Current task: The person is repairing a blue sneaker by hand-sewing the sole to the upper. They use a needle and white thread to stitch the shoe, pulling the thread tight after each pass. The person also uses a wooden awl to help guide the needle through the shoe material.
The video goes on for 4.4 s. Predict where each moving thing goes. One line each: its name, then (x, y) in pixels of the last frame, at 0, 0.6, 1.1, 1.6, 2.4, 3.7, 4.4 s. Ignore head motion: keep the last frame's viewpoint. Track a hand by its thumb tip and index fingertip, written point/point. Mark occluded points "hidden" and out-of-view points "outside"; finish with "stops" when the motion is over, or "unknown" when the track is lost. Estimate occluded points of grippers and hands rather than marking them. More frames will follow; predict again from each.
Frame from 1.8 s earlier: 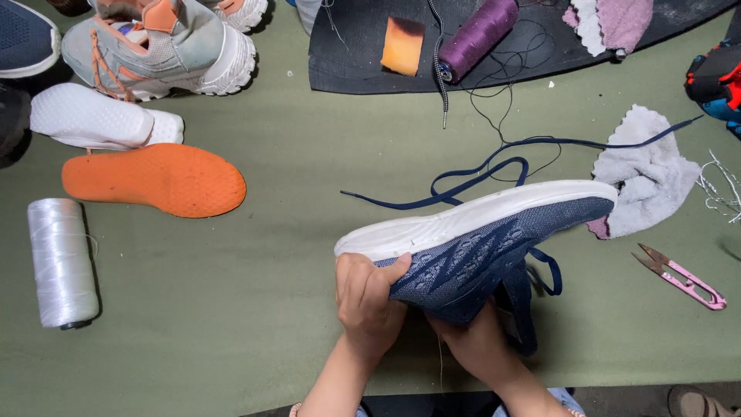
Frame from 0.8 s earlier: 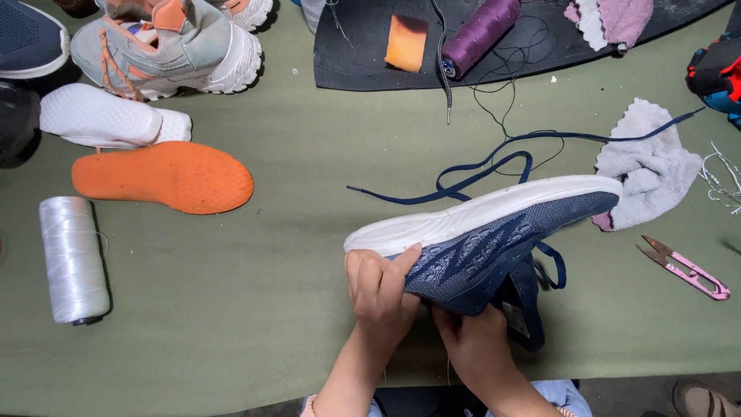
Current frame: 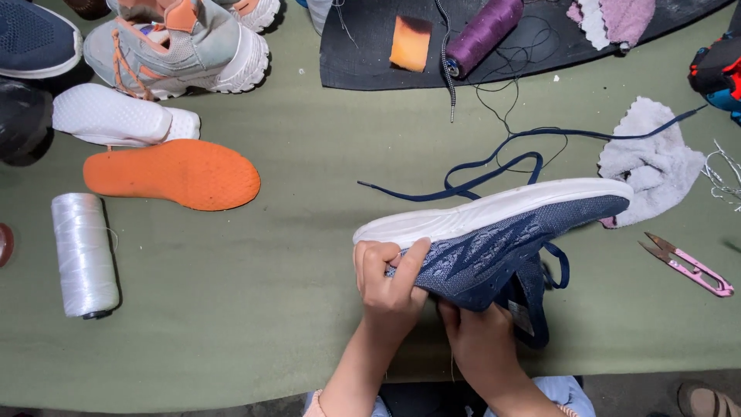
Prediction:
blue knit sneaker with white sole: (489, 241) (493, 192) stops
wooden-handled awl: hidden (461, 282) (453, 276) (459, 266) (454, 259) (446, 260) (480, 282)
left hand: (387, 272)/(424, 242) (396, 230)/(410, 198) (399, 207)/(404, 189) (403, 212)/(403, 191) (407, 214)/(403, 194) (410, 219)/(407, 194) (405, 195)/(406, 196)
right hand: (444, 302)/(454, 296) (447, 284)/(456, 282) (445, 280)/(445, 237) (452, 269)/(448, 237) (446, 259)/(443, 234) (439, 264)/(432, 239) (480, 290)/(448, 267)

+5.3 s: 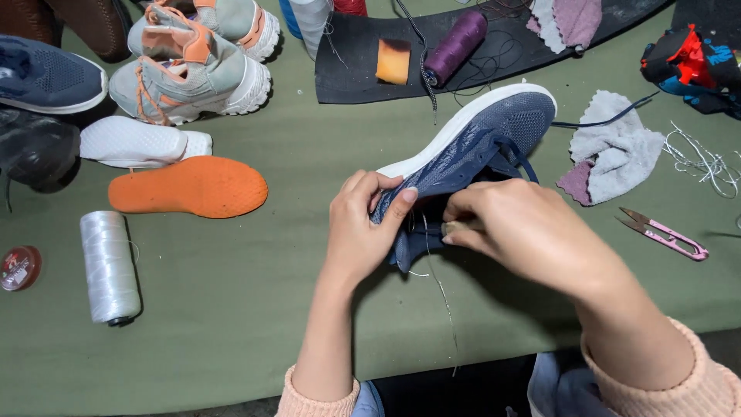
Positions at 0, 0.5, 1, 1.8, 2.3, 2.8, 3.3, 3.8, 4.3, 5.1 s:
blue knit sneaker with white sole: (463, 156) (468, 172) (475, 188) (463, 186) (445, 187) (459, 183) (451, 165) (430, 144) (461, 179) (456, 179)
wooden-handled awl: (449, 231) (617, 326) (726, 337) (453, 245) (486, 234) (591, 211) (558, 240) stops
white stitching thread: (434, 271) (503, 273) (520, 271) (565, 262) (323, 242) (280, 237) (280, 237) (453, 211) (302, 227) (304, 233)
left hand: (411, 191)/(401, 192) (409, 191)/(400, 193) (396, 193)/(401, 192) (342, 218)/(329, 201) (289, 262)/(285, 230) (406, 208)/(392, 199) (384, 180)/(377, 189) (359, 174)/(354, 172) (415, 220)/(396, 231) (386, 189)/(396, 216)
right hand: (452, 240)/(460, 232) (662, 360)/(601, 345) (720, 305)/(720, 308) (428, 246)/(432, 239) (467, 234)/(476, 213) (582, 218)/(599, 192) (466, 216)/(475, 190) (386, 202)/(391, 191) (466, 226)/(455, 201) (437, 245)/(439, 218)

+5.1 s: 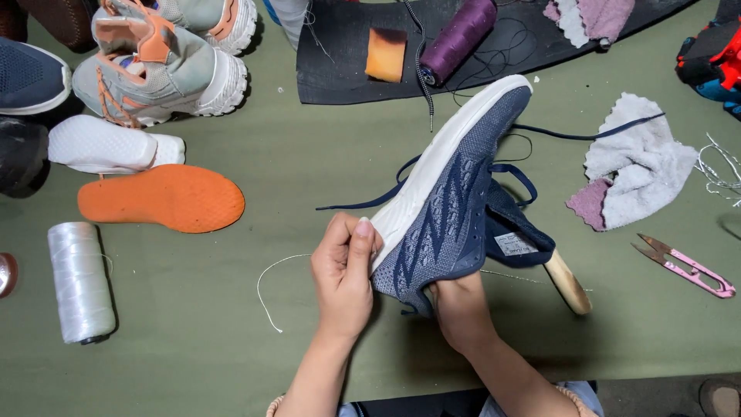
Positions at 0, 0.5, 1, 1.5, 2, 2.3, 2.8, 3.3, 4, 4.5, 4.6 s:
blue knit sneaker with white sole: (449, 203) (452, 204) (453, 206) (459, 209) (450, 212) (456, 203) (456, 192) (460, 197) (474, 197) (480, 211) (488, 213)
wooden-handled awl: (563, 278) (563, 278) (563, 278) (563, 278) (563, 278) (563, 278) (563, 278) (610, 290) (508, 270) (666, 231) outside
white stitching thread: (273, 265) (272, 263) (274, 262) (274, 271) (341, 369) (530, 347) (388, 353) stops
left hand: (362, 224)/(374, 254) (376, 230)/(383, 260) (381, 230)/(388, 259) (389, 239)/(389, 273) (319, 340)/(306, 315) (433, 295)/(409, 263) (369, 225)/(375, 216) (385, 222)/(385, 209) (398, 257)/(393, 230) (393, 256)/(398, 227) (393, 253)/(398, 225)
right hand: (427, 271)/(430, 239) (417, 263)/(418, 235) (415, 264)/(413, 238) (414, 258)/(410, 230) (448, 315)/(445, 316) (448, 415)/(433, 368) (555, 311)/(573, 265) (607, 303)/(610, 263) (480, 270)/(509, 263) (628, 224)/(651, 220) (676, 246)/(711, 256)

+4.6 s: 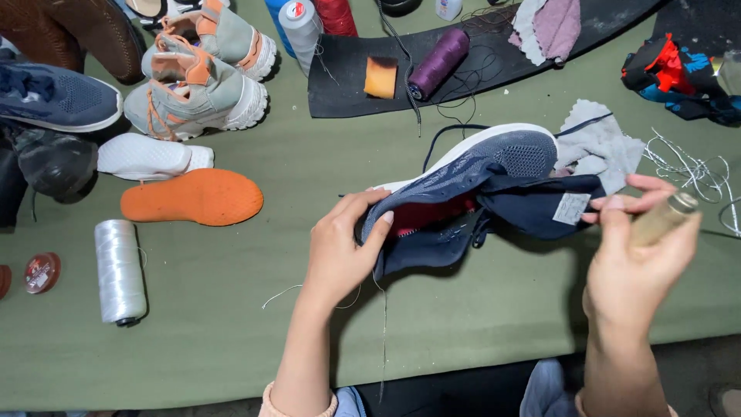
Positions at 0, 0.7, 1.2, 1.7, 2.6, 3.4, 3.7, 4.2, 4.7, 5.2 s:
blue knit sneaker with white sole: (465, 195) (467, 193) (463, 192) (470, 196) (465, 191) (452, 179) (449, 178) (450, 178) (448, 178) (443, 170)
wooden-handled awl: (666, 217) (470, 261) (578, 385) (460, 271) (437, 268) (402, 209) (398, 207) (396, 203) (396, 200) (402, 209)
white stitching thread: (384, 319) (383, 289) (454, 293) (354, 284) stops
left hand: (385, 216)/(389, 197) (368, 217)/(394, 200) (384, 223)/(390, 197) (386, 228)/(391, 204) (385, 220)/(389, 197) (376, 187)/(378, 184) (373, 184)/(377, 182) stops
right hand: (605, 201)/(629, 204) (438, 274)/(407, 234) (566, 389)/(517, 355) (461, 286)/(450, 253) (440, 281)/(430, 250) (414, 231)/(410, 209) (409, 230)/(405, 206) stops

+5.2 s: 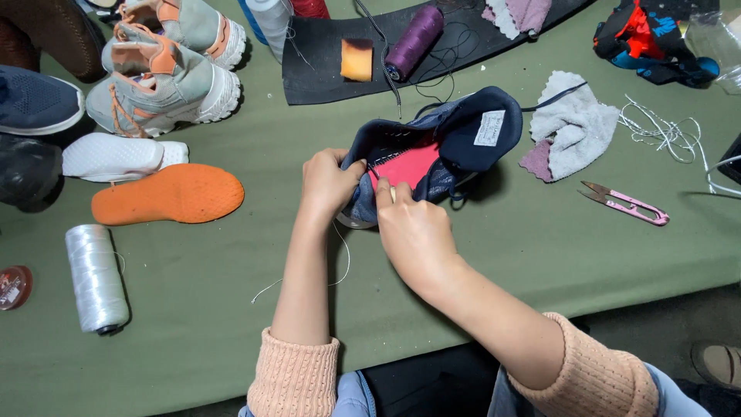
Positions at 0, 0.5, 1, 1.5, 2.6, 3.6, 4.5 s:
wooden-handled awl: (388, 190) (388, 191) (390, 190) (377, 179) (373, 177) hidden (391, 218)
left hand: (359, 165)/(358, 166) (360, 164)/(359, 160) (358, 167)/(362, 158) (358, 167)/(363, 159) (355, 171)/(358, 164) (357, 176)/(359, 164) (362, 198)/(357, 184)
right hand: (396, 204)/(386, 186) (394, 208)/(385, 186) (392, 201)/(384, 183) (390, 198)/(382, 183) (381, 183)/(371, 175) (383, 192)/(382, 184) (396, 224)/(390, 206)

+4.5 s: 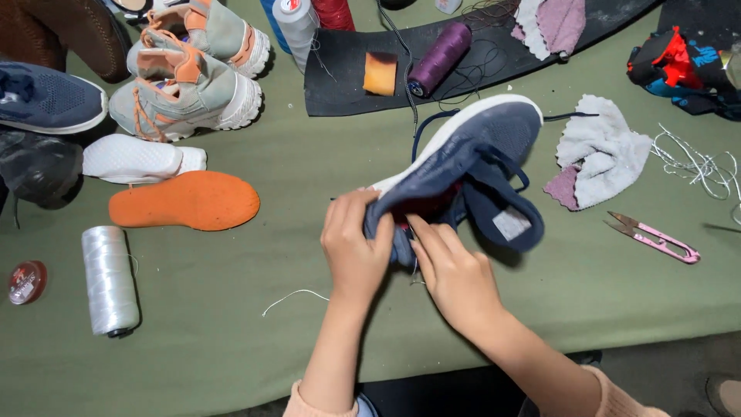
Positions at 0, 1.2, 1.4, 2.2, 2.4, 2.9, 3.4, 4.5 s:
blue knit sneaker with white sole: (457, 168) (430, 160) (431, 161) (471, 187) (466, 185) (464, 177) stops
wooden-handled awl: (411, 235) hidden hidden (445, 275) (450, 269) (432, 254) hidden (434, 252)
left hand: (382, 212)/(378, 197) (364, 186)/(359, 194) (364, 187)/(358, 193) (406, 246)/(397, 215) (398, 244)/(395, 210) (385, 234)/(391, 206) (383, 233)/(389, 207) (392, 232)/(397, 199)
right hand: (416, 242)/(411, 222) (397, 199)/(392, 195) (393, 200)/(394, 207) (429, 270)/(443, 249) (435, 262)/(441, 248) (427, 262)/(431, 251) (426, 258)/(429, 249) (444, 252)/(431, 258)

